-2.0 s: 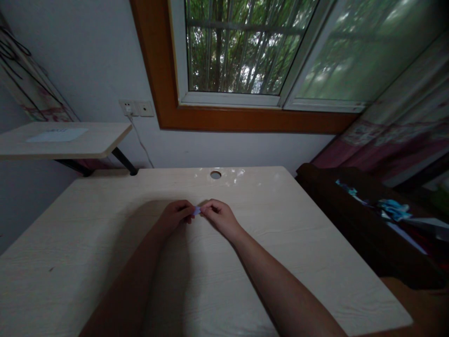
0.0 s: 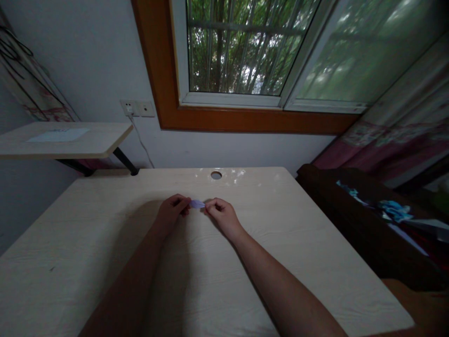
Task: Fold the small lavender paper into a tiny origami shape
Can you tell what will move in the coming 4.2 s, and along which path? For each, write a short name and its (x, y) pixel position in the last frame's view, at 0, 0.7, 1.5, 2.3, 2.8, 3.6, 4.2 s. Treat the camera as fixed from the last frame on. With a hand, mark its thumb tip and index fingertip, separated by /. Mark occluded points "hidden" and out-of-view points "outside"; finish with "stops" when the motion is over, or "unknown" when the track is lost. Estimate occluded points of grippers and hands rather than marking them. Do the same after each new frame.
left hand: (190, 199)/(189, 206) (185, 196)/(187, 203) (194, 208)/(192, 195) (192, 205)/(191, 193) (194, 205)/(190, 192) (197, 209)/(194, 197) (201, 214)/(199, 198)

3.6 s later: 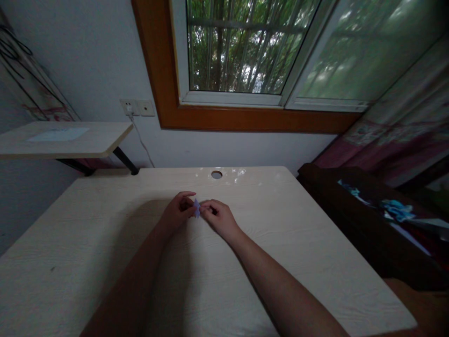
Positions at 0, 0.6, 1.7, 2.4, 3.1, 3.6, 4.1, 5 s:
small folded lavender paper: (197, 209) (200, 207) (202, 210) (204, 207) (204, 202) stops
left hand: (197, 209)/(195, 196) (202, 213)/(200, 198) (202, 214)/(198, 198) (201, 211)/(196, 197) (198, 207)/(192, 194) (199, 208)/(192, 191) (198, 207)/(186, 185) (200, 211)/(198, 206)
right hand: (201, 209)/(199, 209) (204, 208)/(203, 209) (206, 205)/(204, 209) (211, 200)/(208, 207) (209, 200)/(206, 202) (207, 203)/(206, 211) (207, 202)/(207, 210) (207, 202)/(207, 207)

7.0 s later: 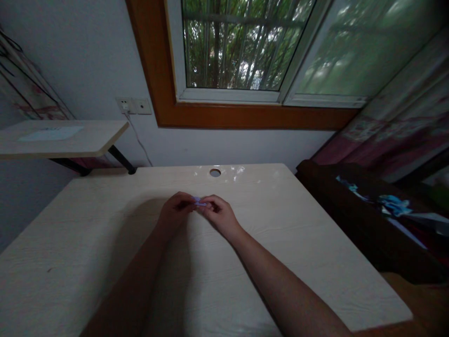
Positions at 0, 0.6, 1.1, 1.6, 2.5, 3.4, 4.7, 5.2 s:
right hand: (200, 209)/(200, 205) (204, 208)/(201, 206) (203, 208)/(200, 206) (204, 206)/(200, 209) stops

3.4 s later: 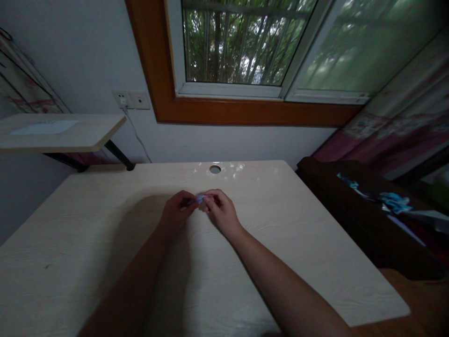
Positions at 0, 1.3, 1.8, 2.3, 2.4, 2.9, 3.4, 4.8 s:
left hand: (198, 205)/(194, 201) (196, 204)/(199, 202) (196, 203)/(198, 201) (196, 204)/(199, 202) (195, 203)/(199, 202) (198, 205)/(196, 204) (198, 204)/(192, 201) (201, 207)/(200, 210)

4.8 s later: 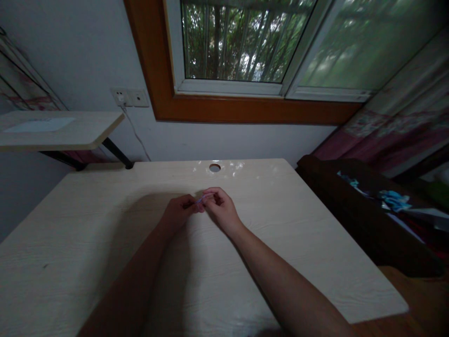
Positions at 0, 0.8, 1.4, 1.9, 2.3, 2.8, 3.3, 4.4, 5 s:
right hand: (205, 199)/(205, 194) (203, 199)/(202, 199) (202, 199)/(202, 200) (203, 199)/(204, 199) (202, 199)/(204, 199) (204, 197)/(204, 200) (204, 198)/(204, 200) (203, 198)/(201, 201) (201, 202)/(200, 204)

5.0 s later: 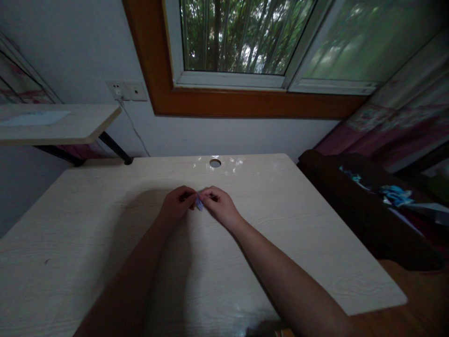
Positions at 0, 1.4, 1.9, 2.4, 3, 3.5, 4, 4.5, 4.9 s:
right hand: (201, 197)/(200, 200) (199, 199)/(202, 193) (200, 197)/(203, 193) (201, 197)/(205, 191) (200, 198)/(204, 193) (200, 197)/(205, 192) (202, 196)/(206, 187) stops

